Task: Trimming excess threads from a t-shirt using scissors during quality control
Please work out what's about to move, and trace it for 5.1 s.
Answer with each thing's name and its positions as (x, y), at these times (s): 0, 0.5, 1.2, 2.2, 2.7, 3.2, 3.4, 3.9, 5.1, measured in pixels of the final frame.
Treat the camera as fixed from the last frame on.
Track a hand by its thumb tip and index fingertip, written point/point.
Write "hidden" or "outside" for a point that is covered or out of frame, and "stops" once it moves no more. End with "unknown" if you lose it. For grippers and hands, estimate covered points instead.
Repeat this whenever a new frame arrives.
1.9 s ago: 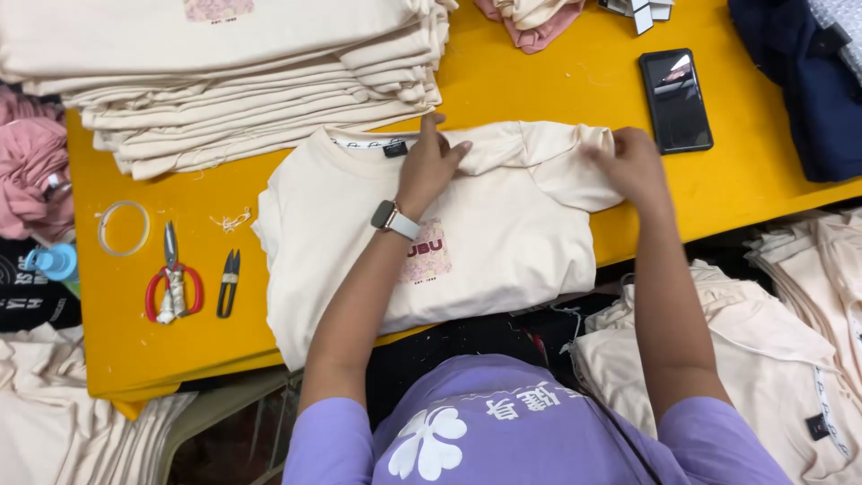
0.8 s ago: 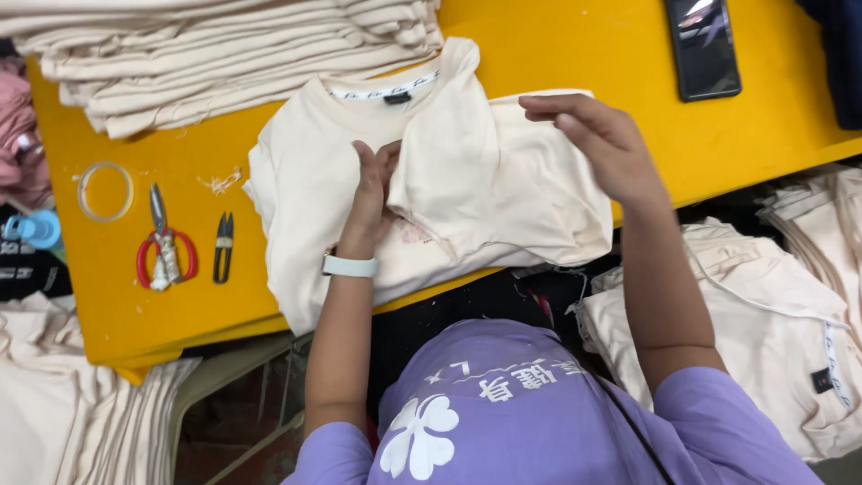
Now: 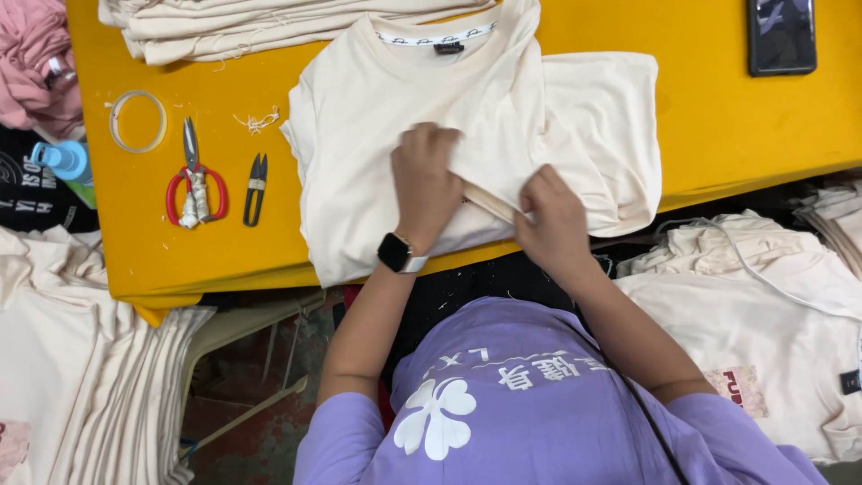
cream t-shirt with pink logo: (465, 148) (459, 140) (454, 142) (449, 148) stops
red-handled scissors: (194, 176) (194, 176) (194, 176) (194, 176) (194, 176) (187, 166) (226, 153) (476, 192) (499, 220)
left hand: (445, 163)/(459, 139) (416, 163)/(416, 132) (404, 180)/(400, 136) (409, 163)/(405, 157) (314, 197)/(321, 174) (193, 186)/(167, 192) (287, 180)/(235, 157) (509, 211)/(485, 195) (487, 260)/(487, 235)
right hand: (518, 213)/(528, 210) (611, 153)/(593, 149) (637, 154)/(614, 147) (617, 184)/(556, 192) (563, 210)/(622, 98) (519, 174)/(538, 169) (511, 192)/(506, 147) (523, 192)/(543, 105) (529, 189)/(573, 123)

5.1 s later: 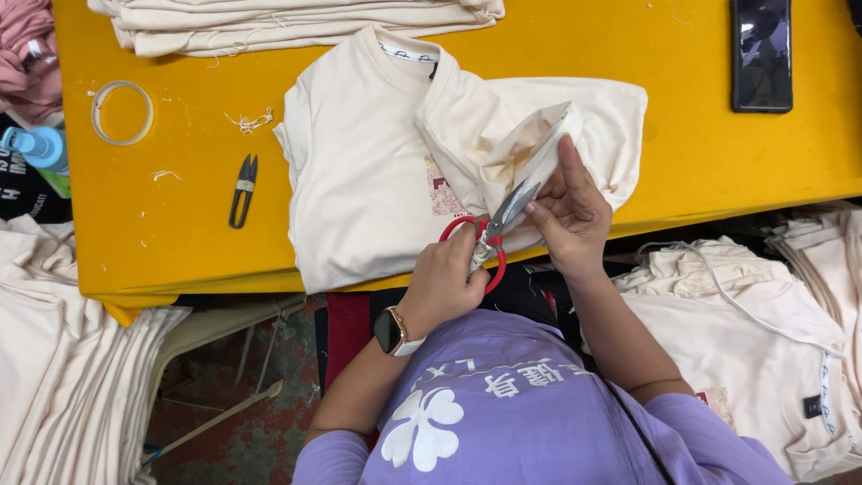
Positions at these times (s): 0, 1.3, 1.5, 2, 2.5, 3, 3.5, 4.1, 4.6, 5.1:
red-handled scissors: (492, 232) (501, 224) stops
left hand: (478, 270)/(479, 245) (489, 264)/(490, 240) (486, 267)/(486, 244) (494, 266)/(495, 241) (496, 266)/(493, 243) (492, 263)/(493, 236) (489, 262)/(490, 237) (498, 263)/(501, 237) (492, 267)/(497, 247) (494, 265)/(495, 235)
right hand: (524, 202)/(571, 141) (527, 200)/(562, 142) (533, 198)/(564, 149) (534, 198)/(568, 146) (528, 207)/(562, 150) (528, 204)/(564, 148) (527, 205)/(562, 148) (540, 201)/(571, 155) (553, 192)/(573, 161) (543, 194)/(572, 145)

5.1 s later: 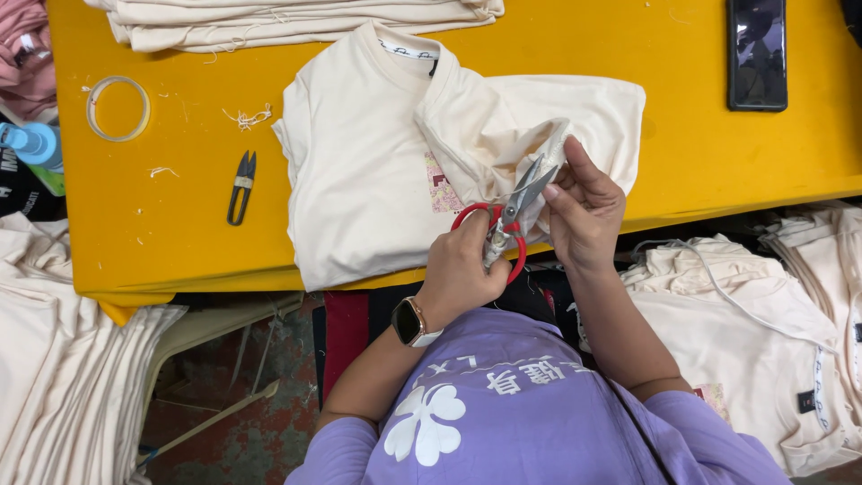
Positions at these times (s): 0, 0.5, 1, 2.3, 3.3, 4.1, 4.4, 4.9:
red-handled scissors: (506, 218) (509, 216) (505, 214) (503, 225) (506, 216) (480, 200) (476, 193) (494, 227)
left hand: (494, 261)/(494, 231) (493, 260)/(496, 233) (492, 258)/(497, 232) (487, 266)/(490, 243) (498, 261)/(499, 239) (495, 238)/(498, 202) (516, 218)/(497, 189) (492, 262)/(485, 242)
right hand: (542, 191)/(572, 141) (539, 193)/(574, 145) (531, 196)/(567, 145) (535, 204)/(568, 152) (523, 210)/(555, 154) (523, 217)/(550, 156) (522, 217)/(551, 152) (527, 196)/(553, 154)

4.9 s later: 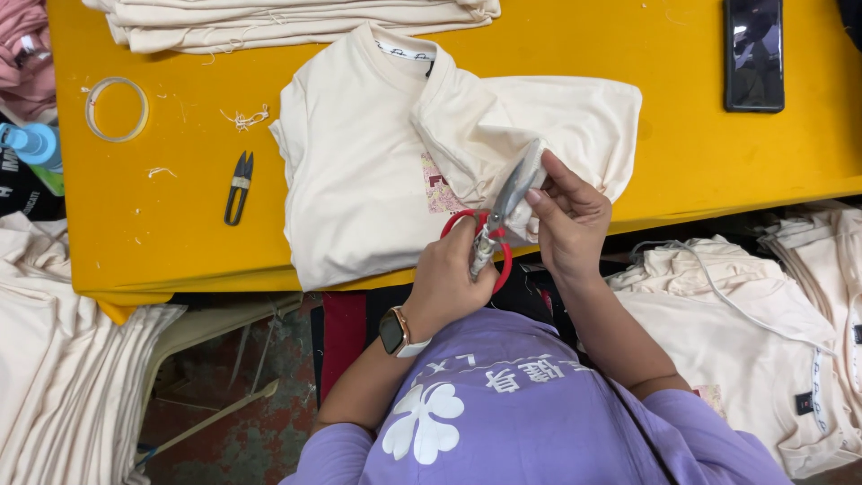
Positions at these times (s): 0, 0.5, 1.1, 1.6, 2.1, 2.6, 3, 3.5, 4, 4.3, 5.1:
cream t-shirt with pink logo: (439, 155) (439, 156) (439, 156) (439, 155) (435, 154) (517, 168) (498, 176) (486, 162) (477, 165) (498, 165) (504, 162)
red-handled scissors: (492, 226) (497, 227) (477, 219) (489, 235) (451, 216) (174, 127) (179, 153) stops
left hand: (489, 261)/(483, 241) (488, 268)/(490, 242) (493, 259)/(481, 231) (479, 273)/(480, 248) (441, 252)/(433, 211) (185, 137)/(184, 139) (362, 106)/(335, 101) (302, 91)/(291, 82) (367, 96)/(371, 80) (436, 117)/(449, 120) (507, 231)/(488, 183)
right hand: (525, 196)/(550, 154) (525, 195)/(555, 154) (528, 198)/(551, 154) (521, 203)/(553, 150) (531, 194)/(544, 147) (729, 132)/(727, 126) (434, 92)/(449, 42) (401, 104)/(413, 40) (437, 66)/(438, 29) (526, 205)/(519, 187) (506, 191)/(502, 191)

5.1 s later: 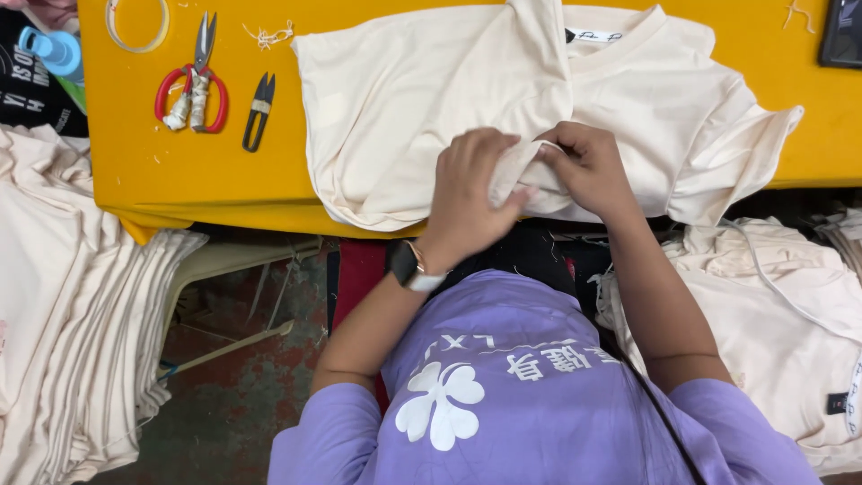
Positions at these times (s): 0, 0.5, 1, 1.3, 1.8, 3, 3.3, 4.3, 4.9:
cream t-shirt with pink logo: (539, 115) (535, 117) (534, 112) (532, 113) (537, 114) (542, 127) (549, 121) (597, 99) (598, 95)
red-handled scissors: (197, 77) (197, 77) (197, 77) (197, 77) (197, 77) (197, 77) (197, 77) (178, 46) (486, 128)
left hand: (533, 192)/(519, 135) (454, 196)/(454, 191) (391, 167)/(401, 116) (394, 172)/(398, 118) (429, 188)/(453, 164) (482, 259)/(481, 244) (472, 116)/(476, 141) (204, 84)/(183, 71) (518, 155)/(496, 132)
right hand: (538, 149)/(533, 149) (582, 157)/(598, 160) (640, 141)/(607, 115) (651, 140)/(605, 112) (682, 131)/(624, 108) (611, 195)/(597, 198) (648, 11)/(654, 14) (546, 79)/(566, 29) (556, 120)/(571, 85)

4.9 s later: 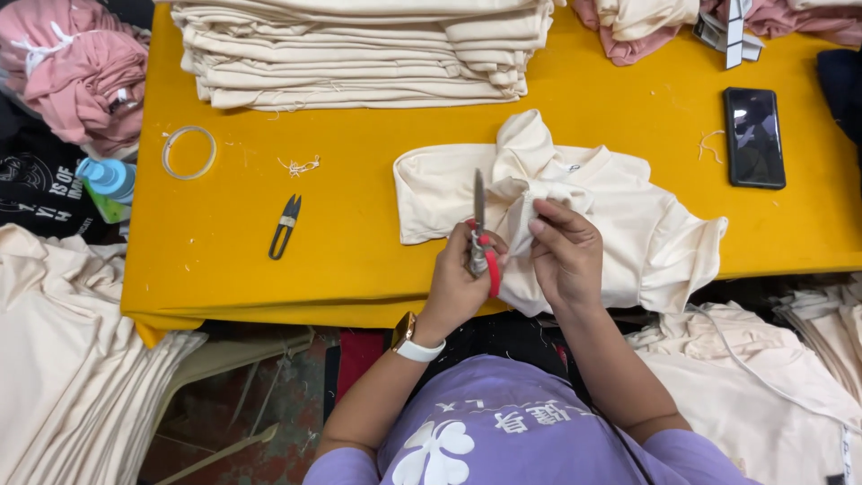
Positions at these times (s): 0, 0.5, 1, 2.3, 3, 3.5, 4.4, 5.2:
red-handled scissors: (481, 237) (482, 273) (503, 275) stops
left hand: (508, 258)/(489, 240) (497, 308)/(482, 276) (504, 309)/(500, 280) (500, 311)/(497, 278) (494, 312)/(495, 276) stops
right hand: (535, 227)/(544, 202) (534, 246)/(543, 221) (538, 251)/(556, 221) (537, 248)/(561, 208) (536, 249)/(562, 208) (538, 244)/(557, 198) (536, 248)/(563, 203) (542, 246)/(566, 209)

